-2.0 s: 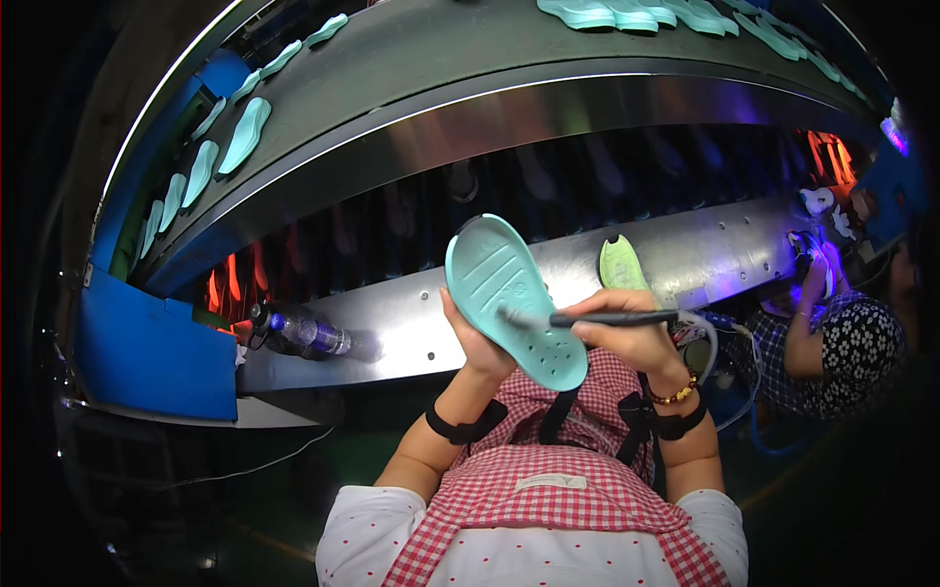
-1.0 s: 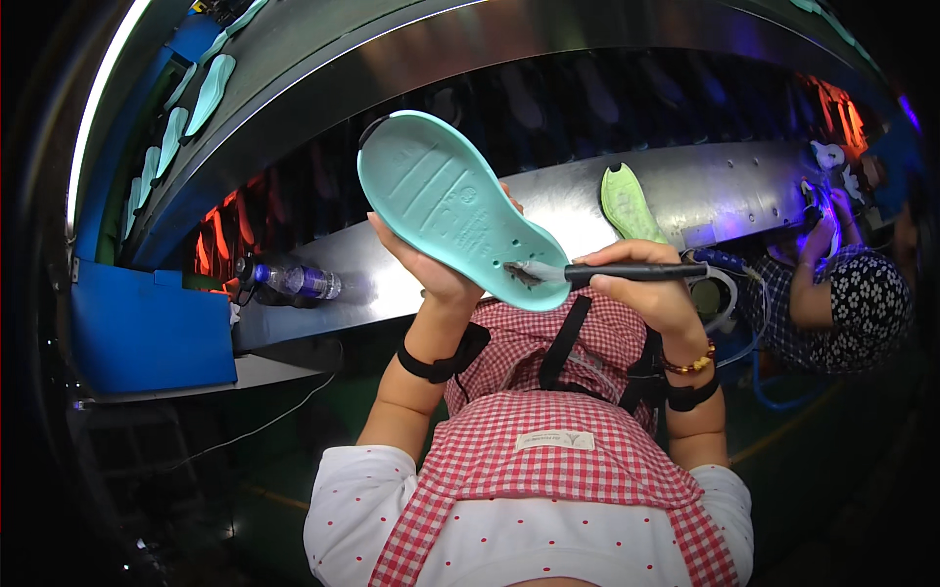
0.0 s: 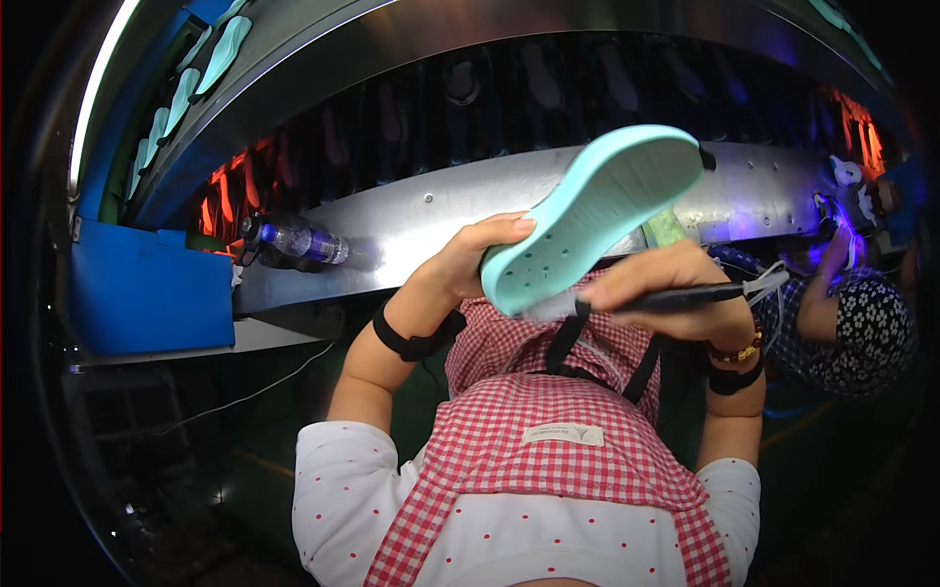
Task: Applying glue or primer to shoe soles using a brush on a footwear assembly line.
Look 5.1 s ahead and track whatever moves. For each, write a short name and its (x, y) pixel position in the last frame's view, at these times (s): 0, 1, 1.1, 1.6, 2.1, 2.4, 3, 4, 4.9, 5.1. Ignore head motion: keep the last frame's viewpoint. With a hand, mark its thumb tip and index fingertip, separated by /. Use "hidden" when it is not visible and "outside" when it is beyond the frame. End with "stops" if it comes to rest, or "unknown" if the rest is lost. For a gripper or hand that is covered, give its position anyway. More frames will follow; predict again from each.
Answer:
black-handled glue brush: (632, 301) (629, 322) (621, 292) (620, 322) (604, 352) (625, 309) (603, 294) (620, 317) (657, 304) (628, 256)
turquoise shoe sole: (590, 217) (511, 253) (532, 267) (517, 258) (492, 235) (481, 219) (527, 173) (603, 188) (567, 237) (587, 229)
left hand: (528, 222)/(570, 225) (469, 208)/(549, 211) (473, 201)/(572, 213) (440, 213)/(535, 194) (404, 211)/(497, 174) (379, 200)/(477, 144) (453, 205)/(529, 167) (519, 167)/(580, 176) (533, 216)/(560, 221) (536, 215)/(571, 221)
right hand: (615, 337)/(598, 317) (623, 333)/(619, 307) (611, 301)/(607, 277) (598, 322)/(594, 299) (599, 350)/(592, 329) (617, 338)/(611, 316) (592, 306)/(587, 280) (604, 332)/(597, 315) (643, 317)/(629, 295) (625, 268)/(612, 252)

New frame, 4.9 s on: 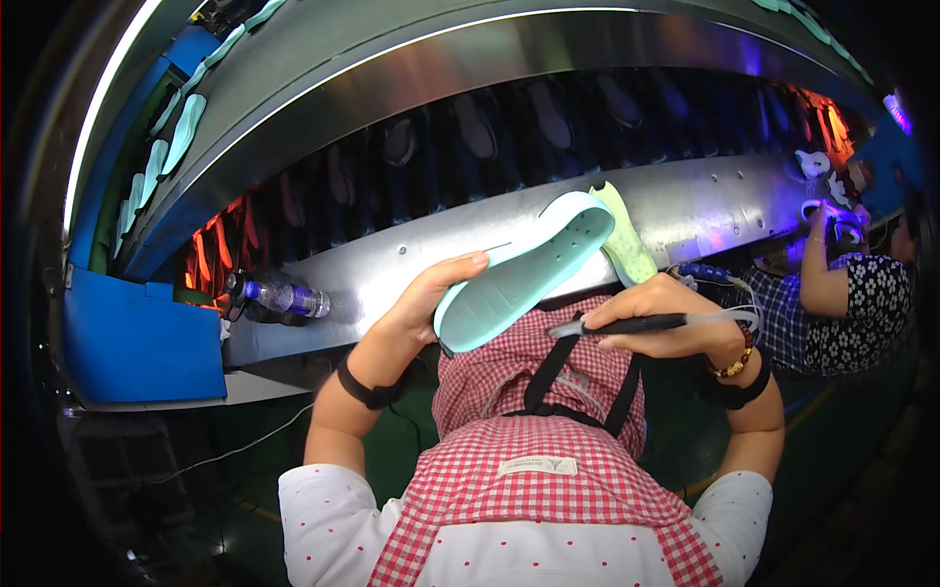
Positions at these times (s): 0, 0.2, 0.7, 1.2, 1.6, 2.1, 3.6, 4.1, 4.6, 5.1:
black-handled glue brush: (620, 324) (587, 283) (639, 279) (626, 272) (619, 271) (623, 273) (630, 271) (624, 267) (640, 275) (639, 268)
turquoise shoe sole: (524, 273) (544, 263) (416, 195) (229, 82) stops
left hand: (491, 257)/(520, 259) (496, 256)/(531, 257) (343, 233)/(394, 204) (384, 48)/(370, 35) (429, 49)/(409, 40) (433, 48)/(413, 40) (432, 56)/(417, 38) (425, 53)/(412, 35) (442, 54)/(430, 36) (439, 58)/(425, 40)
right hand: (608, 338)/(591, 320) (585, 295)/(571, 281) (640, 289)/(630, 272) (630, 271)/(623, 260) (623, 269)/(616, 257) (628, 272)/(620, 263) (635, 267)/(627, 260) (630, 265)/(621, 259) (647, 273)/(640, 266) (649, 267)/(641, 259)

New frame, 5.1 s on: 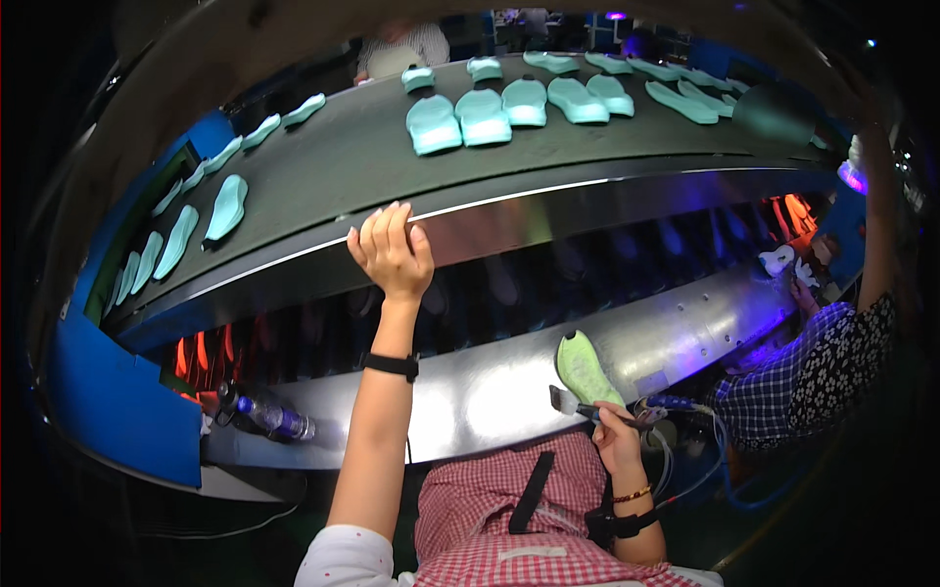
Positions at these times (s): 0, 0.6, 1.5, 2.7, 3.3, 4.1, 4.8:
black-handled glue brush: (596, 414) (599, 410) (600, 411) (613, 399) (625, 403) (656, 394) (597, 395)
turquoise shoe sole: (432, 125) (432, 125) (432, 125) (420, 116) (494, 91) (494, 321) (557, 419)
turquoise shoe sole: (482, 117) (482, 117) (482, 117) (482, 117) (564, 100) (587, 113) (587, 113)
turquoise shoe sole: (524, 103) (524, 103) (524, 103) (524, 103) (596, 99) (623, 109) (623, 109)
turquoise shoe sole: (577, 101) (577, 101) (577, 101) (577, 101) (632, 102) (656, 111) (656, 111)
turquoise shoe sole: (611, 95) (611, 95) (611, 95) (611, 95) (676, 101) (683, 109) (683, 109)
left hand: (418, 231)/(407, 211) (423, 229)/(412, 209) (432, 228)/(423, 208) (481, 139)/(451, 125) (538, 131)/(524, 121) (456, 372)/(499, 336) (505, 385)/(563, 376)
right hand: (606, 412)/(598, 405) (608, 409)/(603, 402) (616, 409)/(609, 403) (615, 400)/(608, 393) (633, 404)/(625, 399) (648, 396)/(650, 383) (598, 403)/(592, 390)

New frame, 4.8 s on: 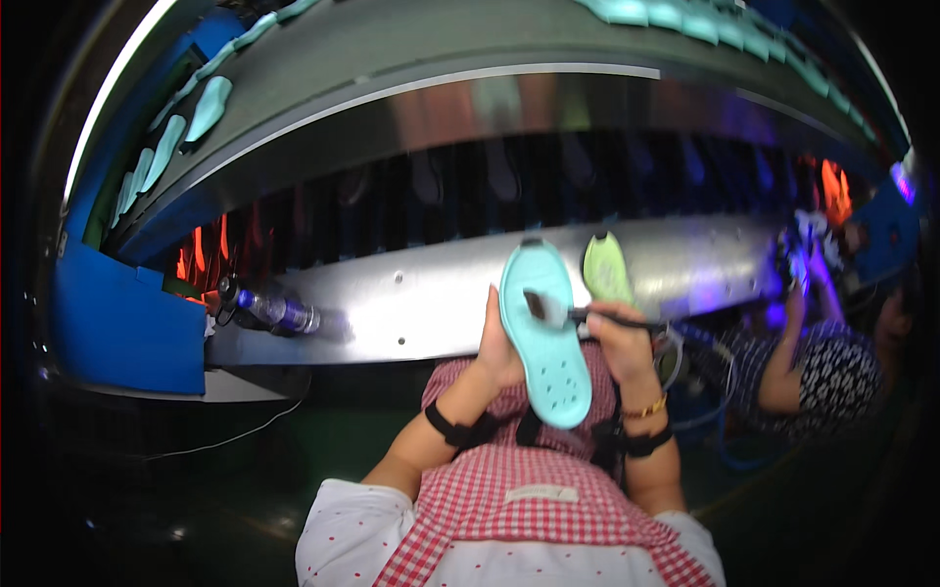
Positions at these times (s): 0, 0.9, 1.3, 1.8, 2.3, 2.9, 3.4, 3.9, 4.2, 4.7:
black-handled glue brush: (590, 316) (590, 342) (586, 314) (586, 346) (579, 337) (589, 350) (587, 374) (598, 362) (593, 381) (594, 399)
turquoise shoe sole: (543, 335) (518, 315) (538, 333) (531, 326) (534, 327) (534, 314) (489, 280) (482, 277) (487, 286) (547, 283)
left hand: (492, 289)/(556, 288) (461, 274)/(529, 269) (482, 283)/(546, 280) (475, 280)/(541, 277) (470, 278)/(542, 272) (466, 266)/(545, 262) (403, 268)/(489, 229) (389, 266)/(477, 222) (395, 269)/(488, 230) (482, 300)/(537, 286)
right hand: (590, 325)/(586, 309) (573, 353)/(566, 337) (565, 337)/(557, 319) (570, 350)/(562, 328) (563, 348)/(557, 328) (575, 360)/(568, 337) (576, 387)/(571, 368) (582, 380)/(578, 359) (582, 392)/(577, 374) (580, 397)/(574, 380)

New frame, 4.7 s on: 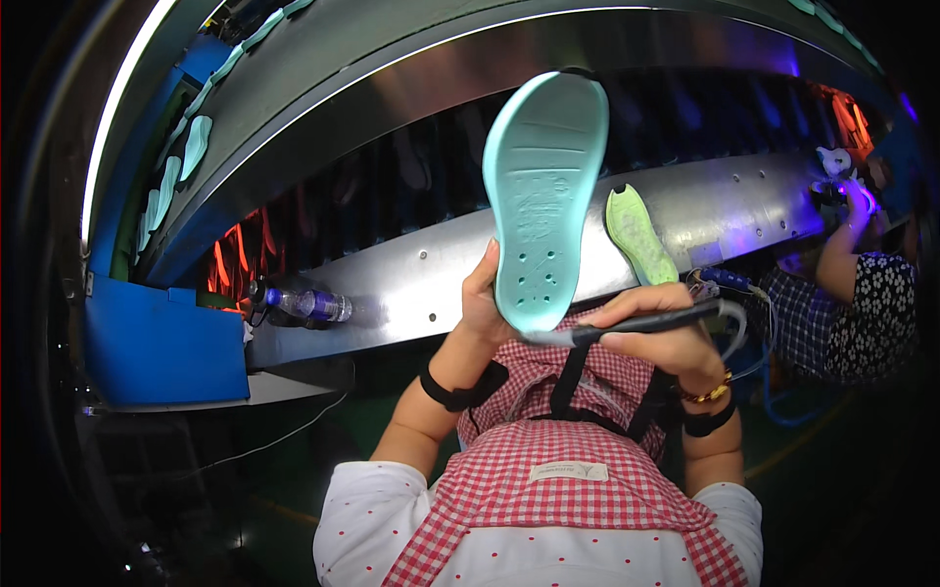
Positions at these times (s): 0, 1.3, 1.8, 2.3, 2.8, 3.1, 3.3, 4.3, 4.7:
black-handled glue brush: (620, 327) (641, 340) (613, 280) (609, 293) (637, 298) (624, 297) (627, 303) (614, 331) (638, 328)
turquoise shoe sole: (543, 203) (552, 276) (535, 275) (533, 266) (508, 236) (504, 220) (502, 219) (550, 174) (602, 268)
left hand: (483, 238)/(543, 218) (466, 264)/(517, 263) (476, 237)/(552, 227) (462, 233)/(543, 209) (438, 214)/(517, 184) (430, 203)/(513, 171) (429, 196)/(517, 166) (489, 201)/(546, 185) (561, 240)/(591, 241)
right hand: (604, 327)/(594, 308) (634, 357)/(623, 340) (593, 290)/(590, 271) (589, 314)/(586, 293) (612, 322)/(604, 300) (609, 324)/(601, 297) (614, 320)/(605, 298) (599, 349)/(592, 330) (625, 338)/(609, 327)

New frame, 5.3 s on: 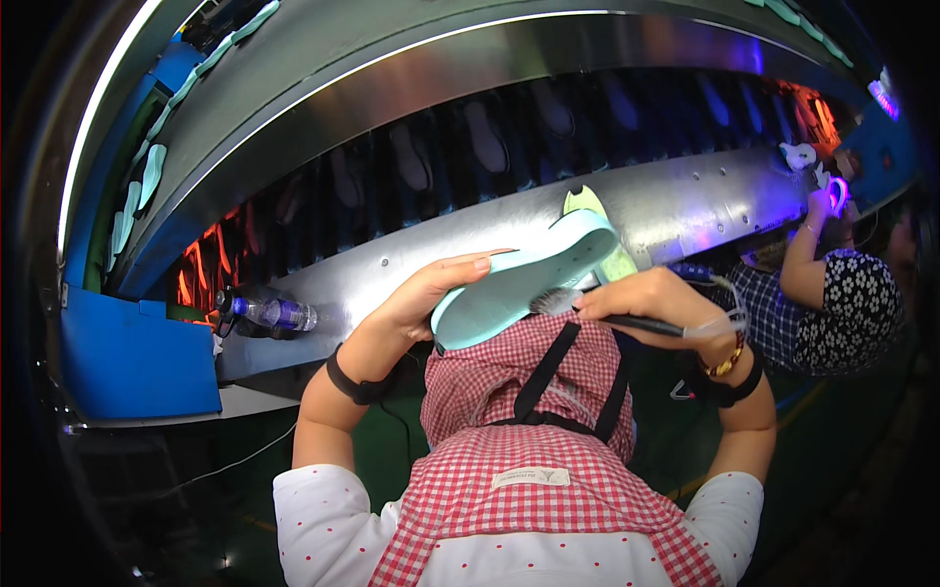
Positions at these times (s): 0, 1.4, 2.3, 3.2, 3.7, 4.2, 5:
black-handled glue brush: (609, 314) (629, 270) (620, 264) (567, 237) (567, 332) (578, 274) (591, 290)
turquoise shoe sole: (523, 279) (183, 129) stops
turquoise shoe sole: hidden outside (351, 59) (525, 289) (493, 276) (514, 280) (450, 229)
left hand: (487, 263)/(513, 259) (201, 109)/(234, 88) (318, 78)/(316, 70) (469, 259)/(545, 251) (437, 255)/(505, 240) (442, 248)/(519, 228) (362, 245)/(443, 182)
right hand: (606, 329)/(594, 315) (631, 270)/(625, 258) (620, 268)/(621, 255) (560, 238)/(555, 227) (558, 335)/(548, 319) (560, 303)/(547, 282) (579, 322)/(569, 299)

